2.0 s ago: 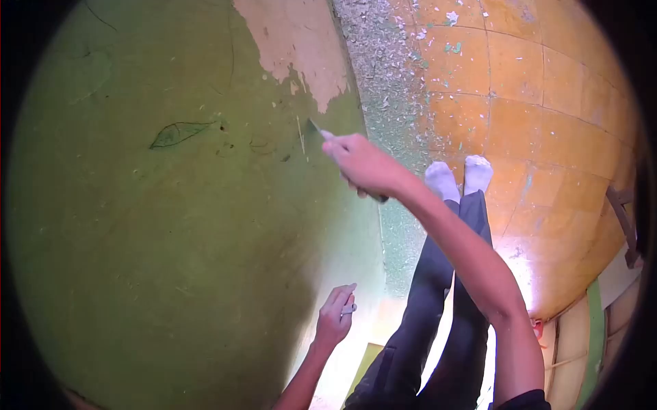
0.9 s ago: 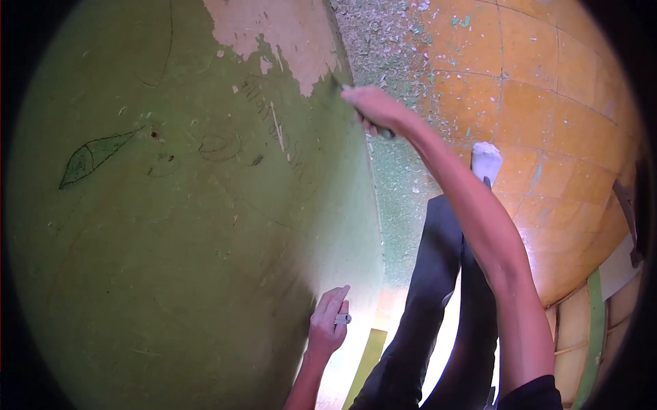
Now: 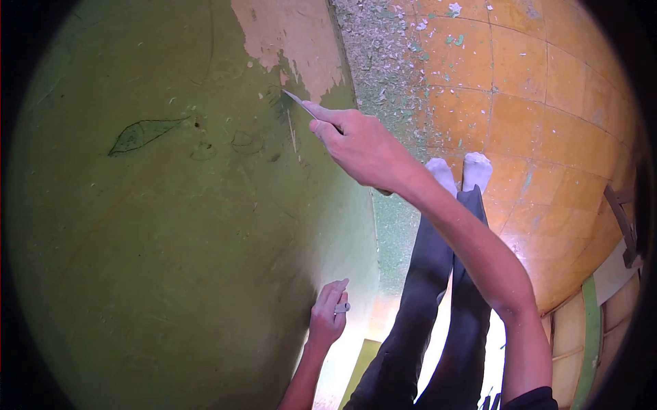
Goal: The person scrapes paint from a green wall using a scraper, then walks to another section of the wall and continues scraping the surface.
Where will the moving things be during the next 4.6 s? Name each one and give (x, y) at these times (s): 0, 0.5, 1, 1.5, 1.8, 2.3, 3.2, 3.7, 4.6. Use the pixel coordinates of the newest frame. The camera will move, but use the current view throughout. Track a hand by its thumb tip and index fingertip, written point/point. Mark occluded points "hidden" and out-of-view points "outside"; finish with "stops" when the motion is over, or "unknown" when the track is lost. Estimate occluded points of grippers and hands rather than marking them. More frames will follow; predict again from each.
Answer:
metal paint scraper: (320, 121) (318, 97) (311, 80) (311, 78) (310, 72) (317, 81) (295, 82) (286, 62) (322, 101)
short grey stick: (342, 307) (342, 308) (344, 308) (345, 310) (344, 308) (353, 322) (348, 323) (347, 320) (336, 319)
left hand: (344, 295)/(347, 280) (344, 295)/(347, 280) (345, 296)/(348, 281) (346, 301)/(349, 287) (344, 299)/(348, 285) (356, 312)/(360, 299) (351, 316)/(354, 304) (352, 311)/(353, 301) (342, 316)/(343, 303)
right hand: (320, 123)/(311, 100) (313, 102)/(303, 83) (305, 85)/(299, 70) (304, 84)/(299, 80) (302, 72)/(299, 74) (314, 79)/(304, 71) (289, 80)/(282, 62) (275, 59)/(270, 46) (309, 95)/(308, 106)

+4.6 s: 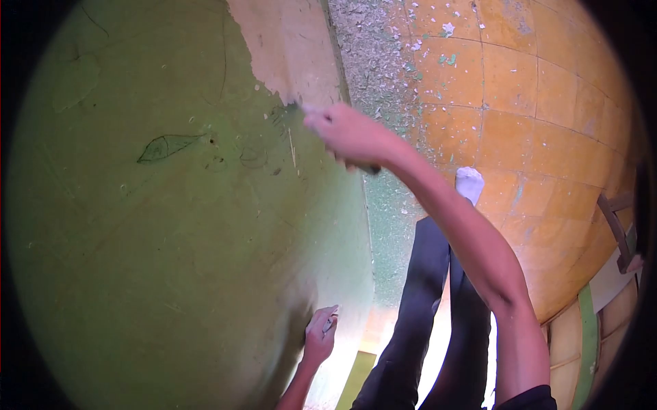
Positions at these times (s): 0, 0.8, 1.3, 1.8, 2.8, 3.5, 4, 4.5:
metal paint scraper: (320, 122) (326, 145) (314, 145) (317, 137) hidden hidden hidden hidden
left hand: (335, 321)/(337, 310) (336, 316)/(338, 306) (336, 318)/(337, 306) (334, 314)/(337, 301) (365, 387)/(357, 371) (558, 379)/(533, 364) unknown
right hand: (308, 117)/(308, 126) (320, 142)/(313, 127) (308, 144)/(303, 138) (303, 131)/(313, 146) (535, 391)/(533, 385) unknown

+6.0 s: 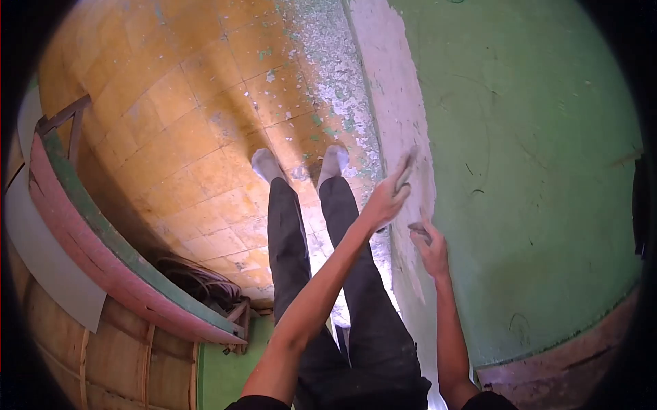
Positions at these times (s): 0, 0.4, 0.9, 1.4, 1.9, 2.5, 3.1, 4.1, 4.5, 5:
metal paint scraper: (401, 178) (416, 163) (411, 131) (418, 146) (406, 88) (409, 88) (412, 106) (408, 97) (402, 91) (406, 101)
short grey stick: (403, 179) (418, 170) (410, 137) (416, 152) (407, 91) (409, 90) (412, 114) (410, 97) (405, 92) (413, 108)
left hand: (408, 182)/(402, 148) (419, 176)/(418, 138) (412, 153)/(413, 118) (418, 155)/(418, 121) (409, 109)/(407, 83) (408, 95)/(405, 70) (411, 124)/(409, 85) (414, 99)/(410, 72) (408, 95)/(407, 69) (406, 113)/(415, 76)
right hand: (413, 234)/(421, 208) (413, 238)/(416, 215) (414, 241)/(415, 218) (413, 244)/(412, 224) (412, 249)/(410, 230) (412, 238)/(411, 217) (438, 198)/(432, 174) (430, 207)/(423, 180) (425, 210)/(417, 183) (423, 209)/(416, 183)

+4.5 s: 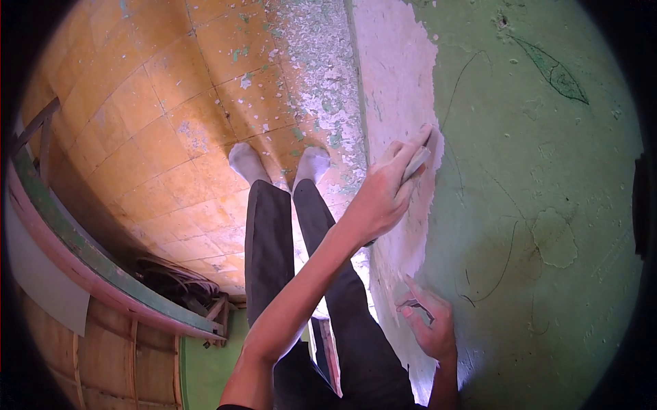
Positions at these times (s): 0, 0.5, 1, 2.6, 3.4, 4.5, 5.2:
metal paint scraper: (412, 162) (413, 172) (416, 135) (412, 120) (417, 123) (374, 145) (389, 132)
short grey stick: (415, 164) (421, 184) (423, 146) (419, 120) (422, 123) (363, 106) (385, 96)
left hand: (418, 169)/(425, 129) (410, 185)/(433, 140) (405, 166)/(433, 117) (409, 143)/(430, 97) (418, 127)/(435, 86) (403, 130)/(387, 90) (416, 126)/(409, 112)
right hand: (407, 310)/(405, 277) (406, 308)/(404, 277) (403, 308)/(402, 277) (397, 310)/(394, 281) (399, 310)/(395, 281) (395, 312)/(390, 283) (393, 312)/(390, 283)

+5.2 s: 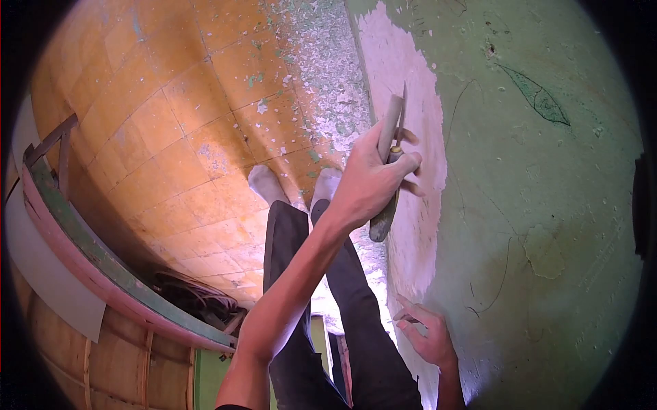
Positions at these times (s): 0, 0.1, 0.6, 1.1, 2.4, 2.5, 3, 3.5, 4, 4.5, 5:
metal paint scraper: (394, 160) (405, 155) (421, 140) (415, 113) (403, 62) (413, 87) (402, 68) (396, 58) (408, 64) (403, 13) (433, 133)
short grey stick: (389, 127) (404, 129) (426, 144) (421, 118) (406, 63) (417, 94) (400, 71) (398, 59) (409, 65) (406, 6) (436, 137)
left hand: (418, 154)/(412, 140) (424, 158)/(422, 143) (410, 164)/(427, 105) (398, 145)/(426, 87) (389, 100)/(410, 53) (397, 116)/(420, 68) (394, 105)/(407, 56) (384, 88)/(406, 41) (386, 86)/(414, 36) (395, 54)/(411, 3) (416, 160)/(434, 102)

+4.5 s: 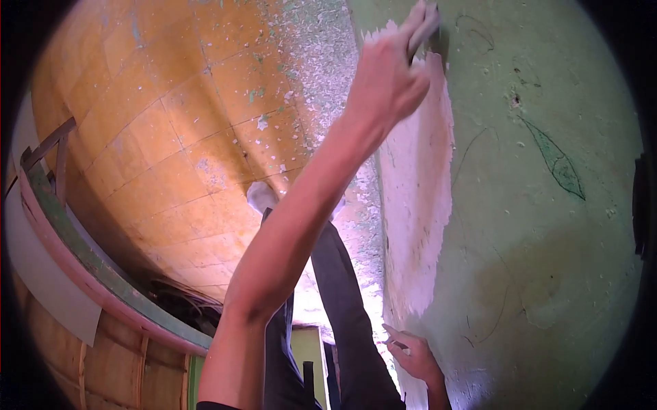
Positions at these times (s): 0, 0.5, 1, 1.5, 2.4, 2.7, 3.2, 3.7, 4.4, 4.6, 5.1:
metal paint scraper: (419, 41) (441, 173) (436, 221) (286, 274) (239, 222) (291, 123) (410, 110) (408, 103) (409, 90) (410, 100) (405, 85)
short grey stick: (423, 33) (443, 178) (440, 225) (299, 249) (248, 216) (300, 111) (423, 123) (417, 115) (422, 97) (422, 111) (417, 91)
left hand: (408, 86)/(428, 29) (421, 200)/(445, 140) (417, 241)/(441, 191) (307, 273)/(300, 230) (244, 228)/(241, 205) (296, 127)/(294, 98) (401, 131)/(409, 73) (401, 129)/(415, 73) (395, 116)/(411, 61) (395, 123)/(413, 69) (396, 109)/(411, 59)
right hand: (392, 346)/(388, 325) (391, 347)/(388, 327) (390, 347)/(385, 327) (377, 351)/(373, 331) (415, 357)/(417, 327) (428, 309)/(425, 273) (422, 304)/(416, 286) (415, 302)/(409, 275) (411, 309)/(404, 283) (410, 313)/(402, 284) (404, 313)/(396, 287)

